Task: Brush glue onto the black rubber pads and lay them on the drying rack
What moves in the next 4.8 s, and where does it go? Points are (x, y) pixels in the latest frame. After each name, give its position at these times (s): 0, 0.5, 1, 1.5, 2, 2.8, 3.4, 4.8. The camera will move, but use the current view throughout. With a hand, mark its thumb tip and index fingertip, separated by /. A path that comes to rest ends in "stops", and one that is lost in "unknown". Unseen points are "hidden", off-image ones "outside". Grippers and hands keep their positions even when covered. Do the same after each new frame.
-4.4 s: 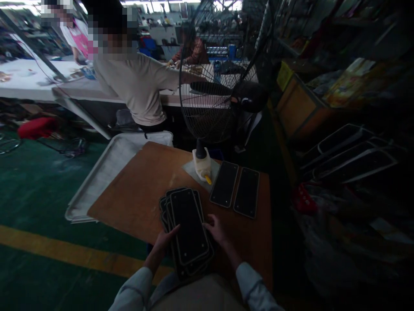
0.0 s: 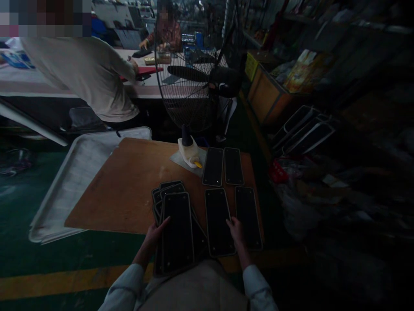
black rubber pad: (177, 230) (173, 230) (166, 223) (172, 217) (191, 217) (195, 213) stops
black rubber pad: hidden hidden hidden (144, 220) (141, 222) (146, 216) (160, 206) (156, 200)
black rubber pad: hidden hidden hidden hidden hidden hidden (132, 210) (146, 200)
left hand: (172, 219)/(172, 220) (168, 218)/(168, 218) (155, 210)/(156, 209) (144, 207)/(149, 210) (137, 208)/(140, 210) (138, 203)/(143, 211) (113, 195)/(115, 201) (84, 189)/(92, 189)
right hand: (226, 218)/(227, 219) (232, 219)/(233, 215) (173, 218)/(180, 214) (173, 207)/(176, 208) (189, 209)/(194, 204) (154, 206)/(159, 205) (165, 198)/(169, 199) (114, 200)/(114, 189)

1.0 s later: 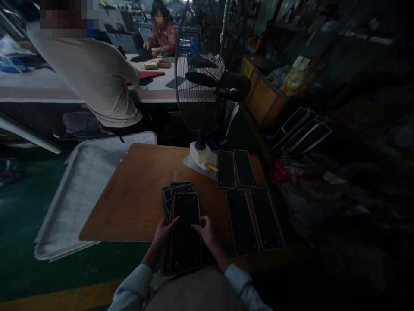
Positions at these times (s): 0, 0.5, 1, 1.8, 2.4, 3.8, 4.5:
black rubber pad: (187, 229) (191, 222) (210, 221) (215, 217) stops
black rubber pad: hidden (167, 227) (164, 230) (169, 224) (181, 213) (176, 207) (176, 207)
black rubber pad: hidden hidden hidden hidden (149, 219) (162, 207) (162, 207)
black rubber pad: hidden hidden hidden hidden hidden (102, 214) (84, 210)
left hand: (180, 217)/(178, 216) (167, 214)/(170, 217) (160, 216)/(161, 217) (160, 211)/(164, 219) (133, 205)/(134, 210) (101, 200)/(107, 199) (77, 199)/(81, 198)
right hand: (197, 224)/(203, 218) (197, 212)/(197, 213) (212, 213)/(215, 208) (178, 212)/(180, 211) (186, 204)/(189, 204) (132, 209)/(132, 198) (125, 216)/(124, 205)

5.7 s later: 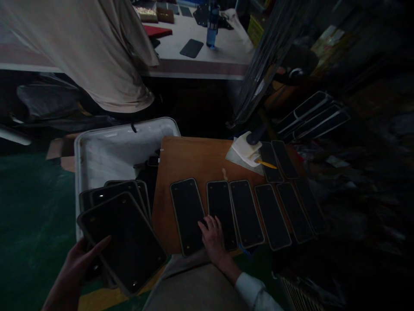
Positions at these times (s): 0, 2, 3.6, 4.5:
black rubber pad: (188, 215) (220, 159) stops
black rubber pad: (123, 242) (191, 200) (201, 157) (197, 159)
left hand: (113, 235)/(106, 234) (185, 204)/(181, 204) (171, 226)/(164, 221) (140, 224)/(134, 218)
right hand: (205, 232)/(198, 222) (228, 153)/(229, 152) (206, 150)/(207, 149) (188, 225)/(185, 213)

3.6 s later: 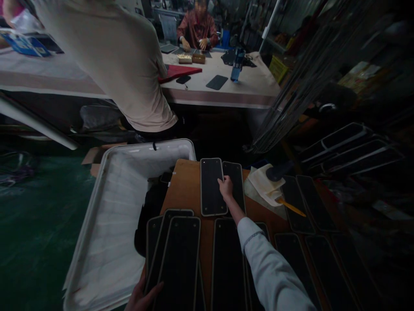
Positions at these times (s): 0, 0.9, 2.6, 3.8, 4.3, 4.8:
black rubber pad: (180, 263) (183, 273) hidden (181, 272) stops
black rubber pad: hidden (140, 259) hidden outside (272, 302) (263, 282)
left hand: (165, 278)/(159, 265) (130, 270)/(127, 256) unknown
right hand: (219, 180)/(221, 179) (186, 277)/(184, 259) unknown

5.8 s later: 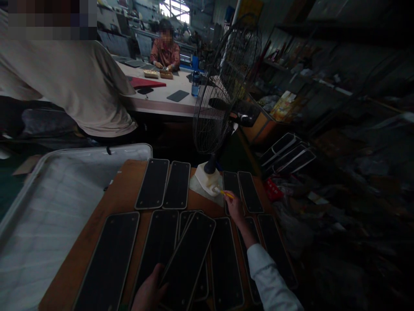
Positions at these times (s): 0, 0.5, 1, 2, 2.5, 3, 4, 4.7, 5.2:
yellow-handled glue brush: (228, 194) (231, 197) (231, 198) (224, 199) (219, 244) (214, 240) (208, 238) (199, 250) (173, 303)
left hand: (163, 285)/(167, 271) (165, 285)/(167, 269) (163, 284)/(166, 270) (161, 286)/(163, 273) (160, 289)/(156, 290) (159, 289)/(154, 290) (159, 290)/(153, 291) (156, 291)/(153, 291) (154, 291)/(151, 292)
right hand: (225, 195)/(224, 193) (233, 194)/(233, 196) (233, 194)/(233, 198) (225, 203)/(220, 199) (222, 255)/(217, 247) (215, 249)/(210, 241) (207, 244)/(201, 237) (196, 260)/(192, 253) outside/(166, 304)

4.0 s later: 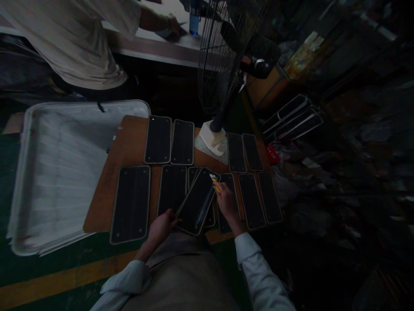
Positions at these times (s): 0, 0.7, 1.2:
yellow-handled glue brush: (216, 186) (209, 193) (189, 226)
right hand: (217, 189)/(212, 184) (209, 199)/(205, 194) (193, 230)/(186, 226)

